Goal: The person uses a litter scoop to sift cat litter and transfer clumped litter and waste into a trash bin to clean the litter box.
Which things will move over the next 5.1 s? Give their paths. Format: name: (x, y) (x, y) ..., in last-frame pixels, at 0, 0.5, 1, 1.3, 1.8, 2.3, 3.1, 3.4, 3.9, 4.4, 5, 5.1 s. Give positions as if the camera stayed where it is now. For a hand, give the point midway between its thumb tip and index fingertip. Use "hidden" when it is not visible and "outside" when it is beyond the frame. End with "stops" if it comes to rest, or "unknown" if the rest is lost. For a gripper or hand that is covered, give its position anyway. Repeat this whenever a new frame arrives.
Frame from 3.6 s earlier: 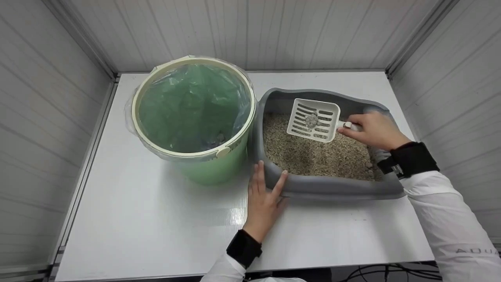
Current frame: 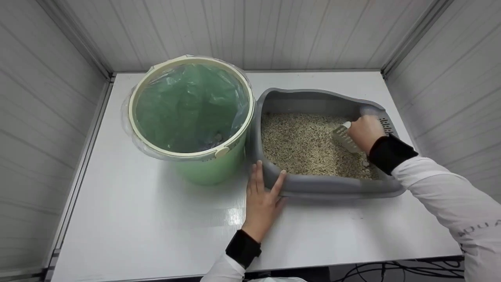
white slotted litter scoop: hidden hidden hidden hidden (354, 158) (348, 157) (332, 139) (332, 136) (333, 131) (328, 128) (324, 126) (323, 126)

